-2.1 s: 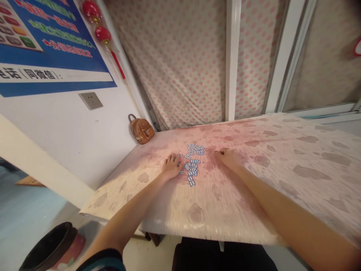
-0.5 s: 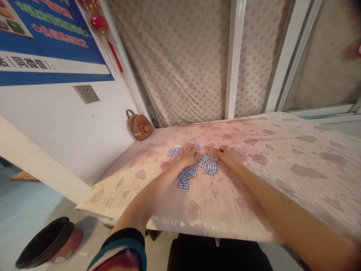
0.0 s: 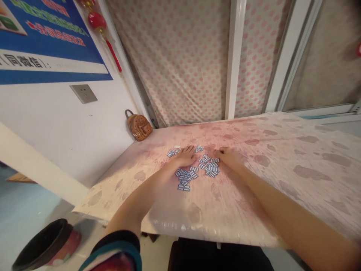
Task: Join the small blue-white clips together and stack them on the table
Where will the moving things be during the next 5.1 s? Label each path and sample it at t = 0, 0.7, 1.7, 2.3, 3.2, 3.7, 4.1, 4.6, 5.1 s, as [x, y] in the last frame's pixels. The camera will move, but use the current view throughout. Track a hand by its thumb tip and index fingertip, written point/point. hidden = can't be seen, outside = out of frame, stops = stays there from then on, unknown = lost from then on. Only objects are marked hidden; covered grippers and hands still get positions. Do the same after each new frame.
left hand: [198, 155]/[196, 147] [208, 174]/[205, 161] [198, 171]/[191, 160] [176, 148]/[177, 146] [178, 156]/[174, 150] [192, 170]/[185, 156] [207, 170]/[203, 157] [201, 181]/[198, 163] [217, 182]/[215, 164]

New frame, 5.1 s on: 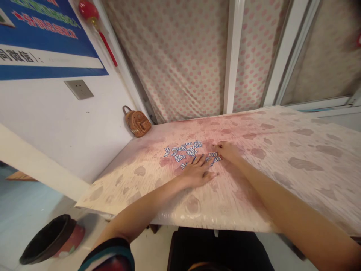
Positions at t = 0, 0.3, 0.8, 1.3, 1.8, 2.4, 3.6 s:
joined blue-white clip stack: hidden hidden hidden [210, 151] [213, 150] [202, 137] [201, 143]
small blue-white clip: hidden hidden hidden hidden hidden [186, 141] [199, 144]
left hand: [216, 174]/[214, 158] [215, 164]/[206, 152] [223, 166]/[217, 153] [187, 147]/[185, 146] [189, 148]/[185, 148] [188, 141]/[189, 142] [199, 142]/[201, 143]
right hand: [214, 145]/[217, 152] [215, 145]/[218, 152] [217, 145]/[218, 148] [212, 151]/[214, 148] [215, 150]/[214, 150] [205, 138]/[207, 140] [206, 144]/[206, 147]

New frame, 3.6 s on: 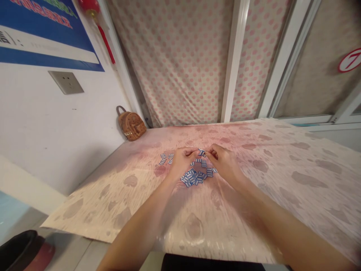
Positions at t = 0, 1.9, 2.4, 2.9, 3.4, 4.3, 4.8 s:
joined blue-white clip stack: [203, 153] [208, 146] [203, 150] stops
small blue-white clip: hidden [173, 146] [198, 149] [200, 151] hidden hidden hidden
left hand: [201, 152]/[202, 152] [171, 146]/[172, 145] [199, 150]/[198, 149] [202, 151]/[202, 150] [199, 150]/[200, 149] [200, 151]/[202, 151] [197, 150]/[198, 150]
right hand: [208, 153]/[208, 157] [210, 147]/[214, 152] [207, 152]/[209, 156] [206, 153]/[207, 156] [204, 155]/[201, 144] [203, 154]/[200, 148] [206, 152]/[208, 155]

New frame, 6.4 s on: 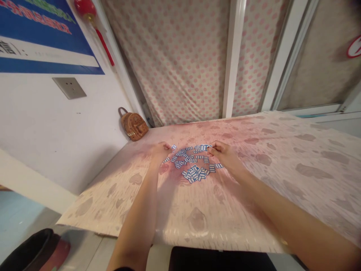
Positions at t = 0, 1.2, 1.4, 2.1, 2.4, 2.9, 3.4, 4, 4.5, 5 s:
joined blue-white clip stack: [205, 148] [204, 148] [204, 148] [203, 148] [203, 149] [204, 148] [204, 148] [205, 148] [204, 148] [211, 141]
small blue-white clip: [174, 148] [201, 149] [201, 149] hidden hidden hidden hidden hidden hidden hidden
left hand: [175, 151]/[173, 151] [201, 150]/[201, 150] [201, 150]/[202, 151] [201, 150]/[201, 151] [201, 150]/[201, 152] [203, 149]/[203, 149] [200, 148]/[200, 149] [200, 147]/[201, 149] [202, 147]/[202, 149] [172, 156]/[169, 157]
right hand: [208, 149]/[210, 152] [207, 150]/[207, 152] [206, 150]/[207, 152] [206, 150]/[206, 152] [207, 149]/[207, 152] [207, 148]/[208, 151] [204, 153]/[202, 140] [204, 151]/[202, 143] [207, 146]/[207, 152] [215, 140]/[216, 146]

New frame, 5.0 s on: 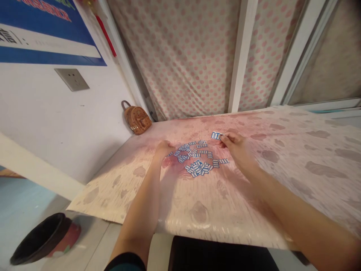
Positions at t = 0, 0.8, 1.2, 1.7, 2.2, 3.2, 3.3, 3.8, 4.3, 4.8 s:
joined blue-white clip stack: [217, 136] [210, 141] [205, 146] [206, 144] stops
small blue-white clip: hidden [190, 141] [202, 144] [201, 142] [199, 137] [205, 143] [205, 143] hidden hidden hidden
left hand: [175, 150]/[173, 151] [189, 143]/[188, 145] [203, 148]/[202, 145] [200, 144]/[200, 144] [198, 141]/[197, 142] [205, 141]/[204, 143] stops
right hand: [220, 135]/[221, 141] [214, 139]/[214, 145] [210, 145]/[207, 148] [212, 144]/[209, 147] [214, 143]/[211, 147] [214, 142]/[216, 144] [214, 142]/[216, 144] [212, 143]/[215, 145] [209, 148]/[207, 135] [210, 146]/[208, 138]

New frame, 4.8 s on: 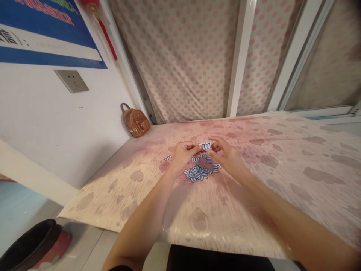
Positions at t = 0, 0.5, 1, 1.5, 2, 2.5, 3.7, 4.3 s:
joined blue-white clip stack: [206, 147] [206, 149] [212, 143] [213, 143] [213, 142] [209, 145] stops
small blue-white clip: hidden hidden hidden [192, 154] [197, 146] [204, 144] hidden hidden
left hand: [205, 146]/[204, 148] [203, 147]/[201, 149] [195, 159]/[196, 156] [196, 161]/[196, 158] [197, 146]/[194, 146] [207, 145]/[204, 145] [205, 145]/[207, 146] [207, 146]/[210, 145]
right hand: [209, 150]/[207, 142] [210, 148]/[211, 150] [216, 142]/[218, 145] [216, 143]/[218, 145] [217, 143]/[218, 145] [213, 145]/[214, 147] [209, 151]/[206, 139] [212, 148]/[208, 150]

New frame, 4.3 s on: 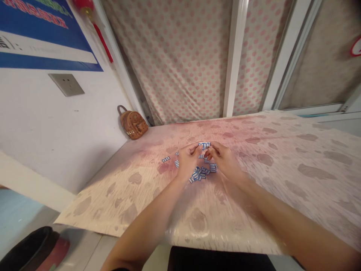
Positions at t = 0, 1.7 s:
left hand: [204, 146]/[208, 145] [199, 146]/[199, 148]

